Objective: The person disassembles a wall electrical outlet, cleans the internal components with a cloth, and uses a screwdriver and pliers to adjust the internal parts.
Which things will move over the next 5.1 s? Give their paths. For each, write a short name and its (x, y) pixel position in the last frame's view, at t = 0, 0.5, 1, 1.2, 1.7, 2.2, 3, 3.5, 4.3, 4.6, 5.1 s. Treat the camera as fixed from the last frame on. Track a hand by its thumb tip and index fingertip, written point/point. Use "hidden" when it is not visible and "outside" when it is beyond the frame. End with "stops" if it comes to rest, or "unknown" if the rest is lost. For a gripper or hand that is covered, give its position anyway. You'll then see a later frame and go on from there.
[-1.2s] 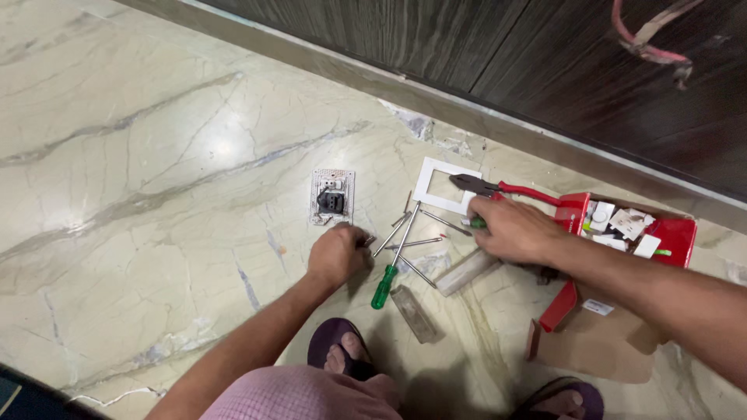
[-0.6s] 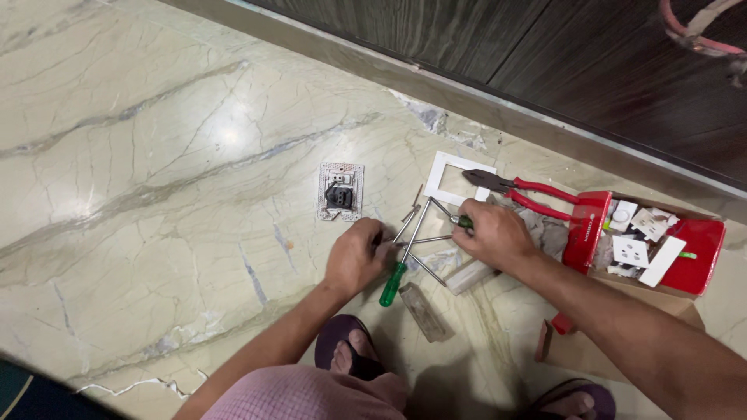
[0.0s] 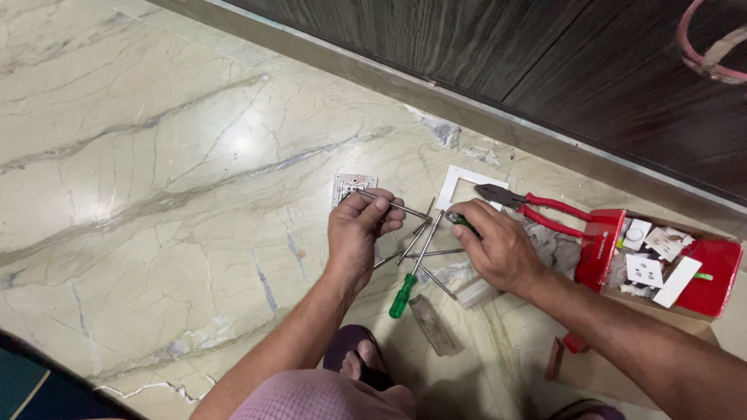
dark green screwdriver handle: (465, 223) (460, 223) (460, 225) (459, 227) (456, 235) (459, 224) (438, 235) (432, 246) (437, 247) (441, 240) (440, 233)
metal screwdriver bit: (393, 204) (401, 205) (404, 205) (408, 213) (408, 206) (409, 193) (393, 215) (381, 227) (387, 223) (393, 224) (397, 218)
left hand: (383, 199)/(390, 198) (390, 201)/(397, 196) (397, 204)/(403, 198) (405, 212)/(410, 206) (411, 206)/(418, 206) (363, 195)/(365, 183) (349, 220)/(343, 220) (348, 224)/(348, 183) (351, 220)/(345, 180) (352, 230)/(353, 186) (353, 228)/(352, 183)
right hand: (455, 228)/(452, 215) (446, 230)/(444, 213) (445, 230)/(444, 216) (449, 234)/(447, 220) (438, 236)/(428, 241) (445, 228)/(439, 215) (428, 238)/(422, 221) (424, 249)/(408, 230) (435, 244)/(417, 232) (437, 240)/(421, 223) (437, 240)/(450, 238)

